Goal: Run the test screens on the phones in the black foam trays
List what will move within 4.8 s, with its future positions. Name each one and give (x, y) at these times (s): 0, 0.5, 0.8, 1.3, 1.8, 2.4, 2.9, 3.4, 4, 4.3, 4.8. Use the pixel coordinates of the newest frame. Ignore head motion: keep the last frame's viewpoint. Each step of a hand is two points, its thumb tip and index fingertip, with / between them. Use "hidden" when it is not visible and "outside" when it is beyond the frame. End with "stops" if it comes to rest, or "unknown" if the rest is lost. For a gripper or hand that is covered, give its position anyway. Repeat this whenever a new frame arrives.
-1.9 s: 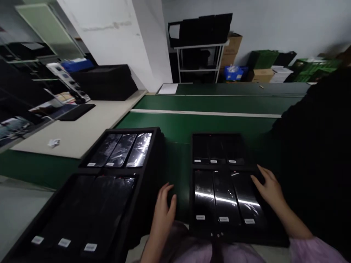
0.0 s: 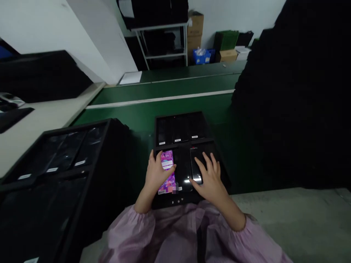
black foam tray with six phones: (185, 149) (185, 149) (185, 149) (185, 149) (185, 149) (185, 149) (185, 149) (181, 142) stops
left hand: (172, 163)/(161, 151) (172, 162)/(161, 152) (166, 166)/(160, 154) (159, 152)/(159, 151) (161, 155)/(159, 150) (172, 157)/(162, 143) (172, 158)/(162, 143) (164, 156)/(154, 145) (161, 182)/(150, 160) (157, 174)/(150, 158) (158, 173)/(151, 155)
right hand: (193, 172)/(195, 156) (193, 164)/(192, 149) (188, 170)/(180, 165) (203, 164)/(201, 159) (188, 180)/(179, 155) (192, 177)/(183, 153) (184, 154)/(182, 145) (190, 158)/(186, 155) (192, 178)/(186, 177) (190, 179)/(183, 177) (204, 171)/(193, 165)

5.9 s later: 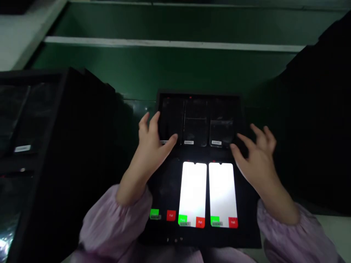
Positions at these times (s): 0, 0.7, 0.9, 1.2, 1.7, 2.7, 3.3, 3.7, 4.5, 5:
left hand: (175, 134)/(159, 113) (174, 109)/(165, 97) (174, 111)/(165, 98) (170, 116)/(160, 96) (164, 108)/(153, 95) (168, 111)/(158, 98) (165, 111)/(159, 98) (164, 109)/(160, 97) (163, 118)/(155, 99) (158, 107)/(153, 101)
right hand: (231, 145)/(233, 137) (218, 121)/(219, 117) (223, 120)/(223, 116) (229, 121)/(229, 113) (219, 124)/(214, 130) (206, 115)/(202, 113) (204, 113)/(201, 119) (209, 107)/(205, 115) (198, 113)/(197, 110) (197, 121)/(191, 122)

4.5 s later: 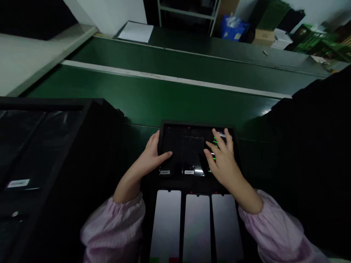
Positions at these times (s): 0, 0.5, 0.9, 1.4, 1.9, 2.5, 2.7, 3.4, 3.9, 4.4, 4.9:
left hand: (170, 149)/(161, 128) (166, 138)/(159, 129) (181, 147)/(163, 124) (182, 136)/(172, 114) (179, 147)/(173, 116) (182, 145)/(174, 117) (182, 145)/(176, 117) (181, 144)/(168, 119) (172, 157)/(158, 131) (183, 145)/(167, 121) (182, 145)/(164, 121)
right hand: (204, 148)/(201, 143) (204, 156)/(197, 155) (199, 155)/(194, 152) (208, 149)/(206, 145) (201, 152)/(201, 147) (207, 154)/(208, 143) (207, 159)/(207, 147) (213, 159)/(209, 152) (205, 163)/(202, 154) (222, 155)/(218, 149) (234, 160)/(229, 158)

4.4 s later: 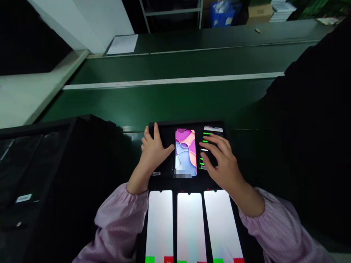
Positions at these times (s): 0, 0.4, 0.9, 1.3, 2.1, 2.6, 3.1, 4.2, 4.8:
black foam tray with six phones: (190, 184) (190, 184) (190, 183) (191, 183) (191, 183) (191, 182) (191, 182) (193, 172) (187, 173)
left hand: (171, 145)/(153, 124) (168, 145)/(150, 125) (158, 143)/(148, 133) (153, 153)/(147, 144) (152, 146)/(148, 139) (154, 149)/(149, 138) (151, 162)/(147, 138) (140, 175)/(144, 167) unknown
right hand: (204, 150)/(199, 144) (220, 154)/(215, 152) (216, 157)/(210, 158) (212, 162)/(206, 164) (212, 159)/(206, 161) (210, 159)/(205, 160) (193, 167)/(188, 165) (231, 175)/(234, 162) (217, 209)/(217, 178)

